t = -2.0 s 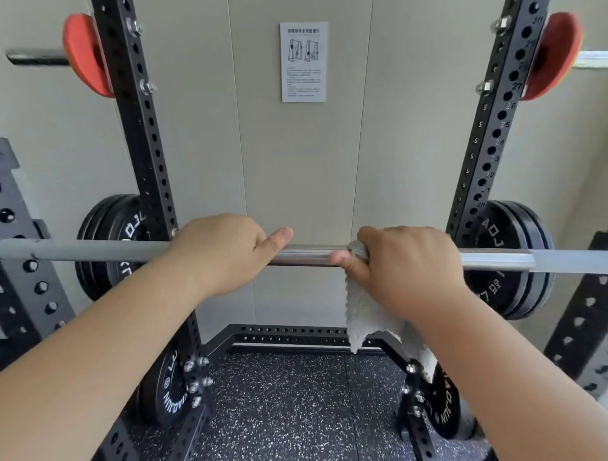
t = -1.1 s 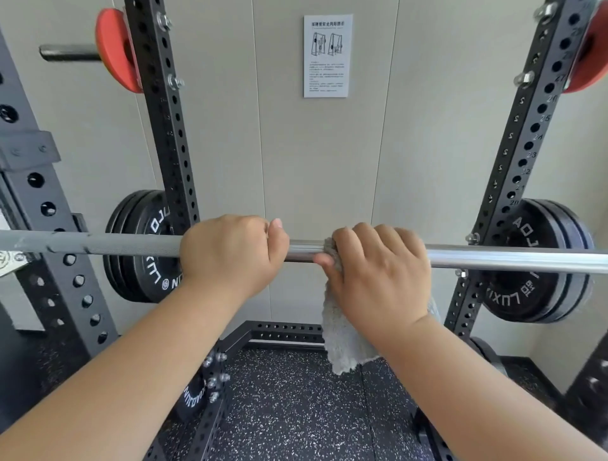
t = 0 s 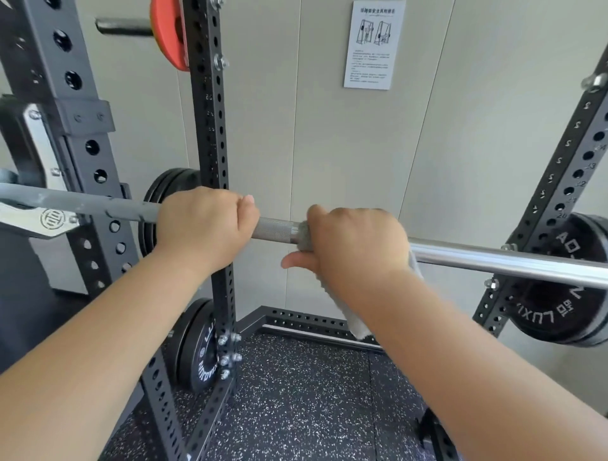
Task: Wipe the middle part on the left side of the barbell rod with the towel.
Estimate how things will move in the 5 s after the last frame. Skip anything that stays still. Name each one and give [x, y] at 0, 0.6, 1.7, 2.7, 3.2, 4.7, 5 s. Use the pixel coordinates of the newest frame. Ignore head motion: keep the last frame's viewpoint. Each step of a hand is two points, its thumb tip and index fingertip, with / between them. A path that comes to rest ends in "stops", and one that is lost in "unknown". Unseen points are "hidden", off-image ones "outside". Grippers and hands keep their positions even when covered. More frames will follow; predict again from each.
gray towel: [350, 309] [299, 306] [274, 283] [176, 265] [164, 274] [203, 270] [152, 270]
left hand: [245, 195]/[225, 228] [238, 199]/[228, 227] [198, 200]/[193, 224] [145, 182]/[132, 216] [136, 179]/[119, 213] [139, 182]/[117, 213] [135, 184]/[126, 212]
right hand: [281, 248]/[329, 227] [291, 239]/[301, 237] [273, 224]/[298, 237] [175, 186]/[215, 223] [173, 196]/[199, 223] [208, 205]/[242, 229] [164, 197]/[192, 221]

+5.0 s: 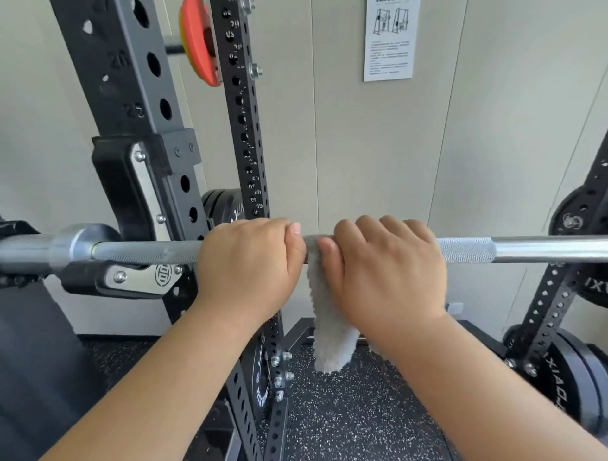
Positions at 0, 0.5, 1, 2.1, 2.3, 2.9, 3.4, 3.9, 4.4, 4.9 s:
gray towel: [331, 318] [318, 320] [303, 315] [291, 294] [280, 306] [329, 307] [314, 317] [301, 322] [290, 307] [261, 300]
left hand: [287, 220]/[277, 255] [232, 226]/[221, 261] [227, 227]/[226, 251] [227, 227]/[220, 261] [226, 229]/[222, 251] [231, 227]/[218, 264] [229, 225]/[221, 263] [232, 225]/[214, 263] [213, 216]/[191, 249] [198, 206]/[186, 249]
right hand: [330, 230]/[353, 252] [309, 239]/[338, 256] [296, 227]/[324, 256] [300, 216]/[328, 249] [285, 220]/[312, 251] [322, 233]/[357, 254] [311, 231]/[342, 252] [273, 251]/[312, 255] [272, 279]/[297, 251] [268, 272]/[267, 249]

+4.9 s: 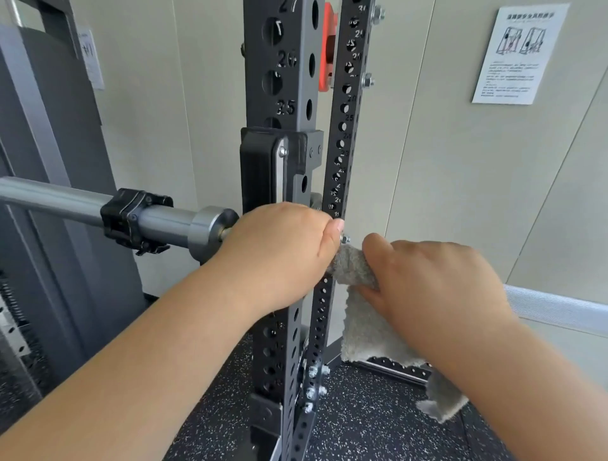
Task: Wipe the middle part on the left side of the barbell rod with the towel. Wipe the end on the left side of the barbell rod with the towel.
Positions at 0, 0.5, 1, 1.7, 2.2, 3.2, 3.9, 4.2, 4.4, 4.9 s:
gray towel: [372, 323] [344, 328] [343, 324] [313, 324] [298, 312] [289, 309] [290, 327] [301, 328] [241, 259] [229, 262]
left hand: [339, 212]/[310, 253] [199, 187]/[225, 206] [203, 194]/[220, 217] [196, 198]/[223, 213] [194, 198]/[222, 210] [193, 201]/[219, 212] [195, 203]/[219, 216] [193, 203]/[220, 216] [151, 181]/[190, 172] [178, 187]/[187, 172]
right hand: [379, 294]/[395, 272] [310, 274]/[344, 253] [311, 287]/[358, 268] [287, 228]/[321, 252] [262, 244]/[317, 259] [245, 251]/[299, 254] [273, 271]/[246, 246] [283, 253]/[236, 244] [249, 170]/[214, 141] [191, 175]/[171, 139]

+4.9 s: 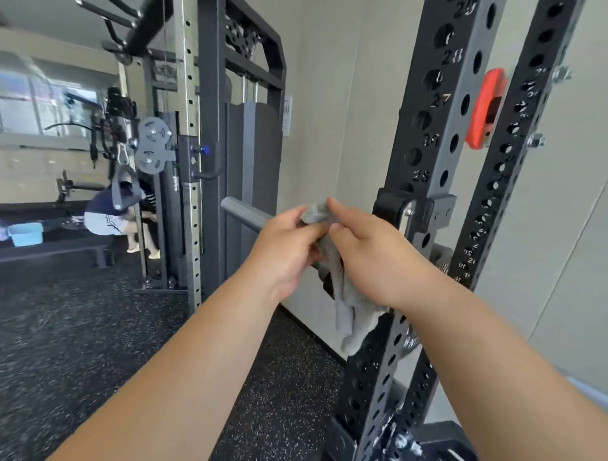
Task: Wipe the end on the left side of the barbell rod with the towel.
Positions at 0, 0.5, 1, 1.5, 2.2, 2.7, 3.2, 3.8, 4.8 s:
gray towel: [346, 290] [325, 281] [311, 280] [289, 267] [225, 197] [251, 206] [251, 206] [242, 211] [247, 208]
left hand: [325, 227]/[334, 217] [299, 211]/[316, 185] [283, 211]/[277, 201] [268, 221]/[286, 220] [254, 227]/[240, 208] [255, 211]/[256, 215] [240, 201]/[248, 209] [233, 192]/[241, 195] [239, 198]/[243, 210]
right hand: [337, 223]/[330, 196] [353, 247]/[352, 202] [360, 251]/[327, 226] [316, 228]/[297, 199] [241, 227]/[231, 201] [258, 224]/[262, 221] [256, 232]/[267, 218] [265, 227]/[265, 217] [266, 227]/[264, 217]

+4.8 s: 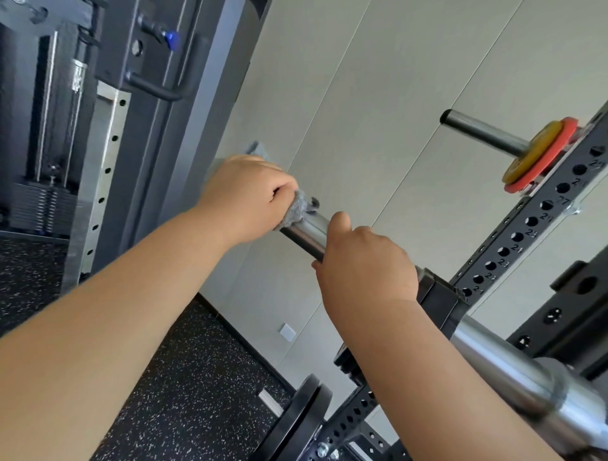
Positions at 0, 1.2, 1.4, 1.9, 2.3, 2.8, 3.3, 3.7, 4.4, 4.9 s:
gray towel: [290, 202] [285, 226] [319, 232] [320, 227] [287, 243] [291, 227] [296, 254] [317, 223] [326, 277] [340, 283]
left hand: [282, 180]/[275, 201] [278, 185]/[278, 206] [308, 212]/[311, 212] [303, 208]/[312, 211] [295, 188]/[285, 210] [291, 182]/[274, 206] [309, 200]/[291, 219] [301, 210]/[306, 210] [344, 217]/[310, 237] [361, 222]/[323, 243]
right hand: [333, 253]/[348, 241] [344, 284]/[379, 275] [343, 289]/[381, 270] [344, 284]/[392, 280] [344, 289]/[392, 284] [361, 306]/[398, 290] [364, 288]/[409, 279] [367, 284]/[403, 288] [376, 287]/[425, 268] [381, 308]/[424, 270]

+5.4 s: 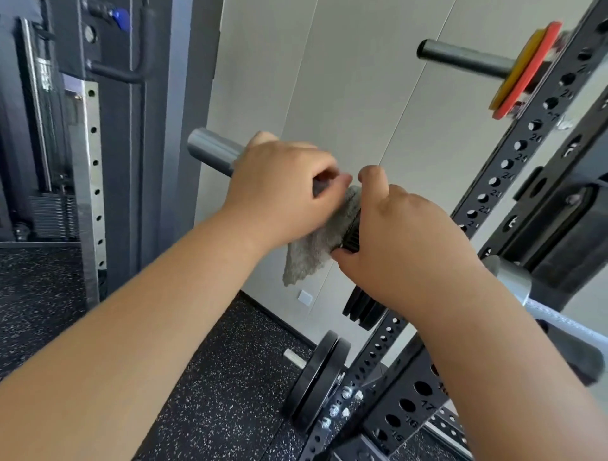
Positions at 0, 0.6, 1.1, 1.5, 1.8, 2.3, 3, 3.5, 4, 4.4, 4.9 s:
gray towel: [318, 240] [328, 250] [319, 262] [383, 202] [398, 216] [383, 221] [395, 215] [366, 229] [375, 211] [370, 224] [360, 224]
left hand: [341, 171]/[320, 193] [344, 206]/[357, 198] [361, 181]/[368, 219] [388, 178]/[410, 197] [376, 192]/[408, 191] [363, 257]/[403, 227] [404, 196]/[389, 210] [414, 196]/[380, 219] [388, 186]/[372, 207] [403, 181]/[369, 204] [403, 196]/[371, 212]
right hand: [335, 236]/[363, 186] [364, 260]/[379, 226] [346, 265]/[406, 236] [384, 276]/[420, 267] [410, 283]/[426, 271] [434, 284]/[455, 273] [512, 301]/[462, 267] [471, 269]/[460, 264] [467, 315]/[502, 304] [465, 307]/[504, 290] [465, 302]/[506, 290]

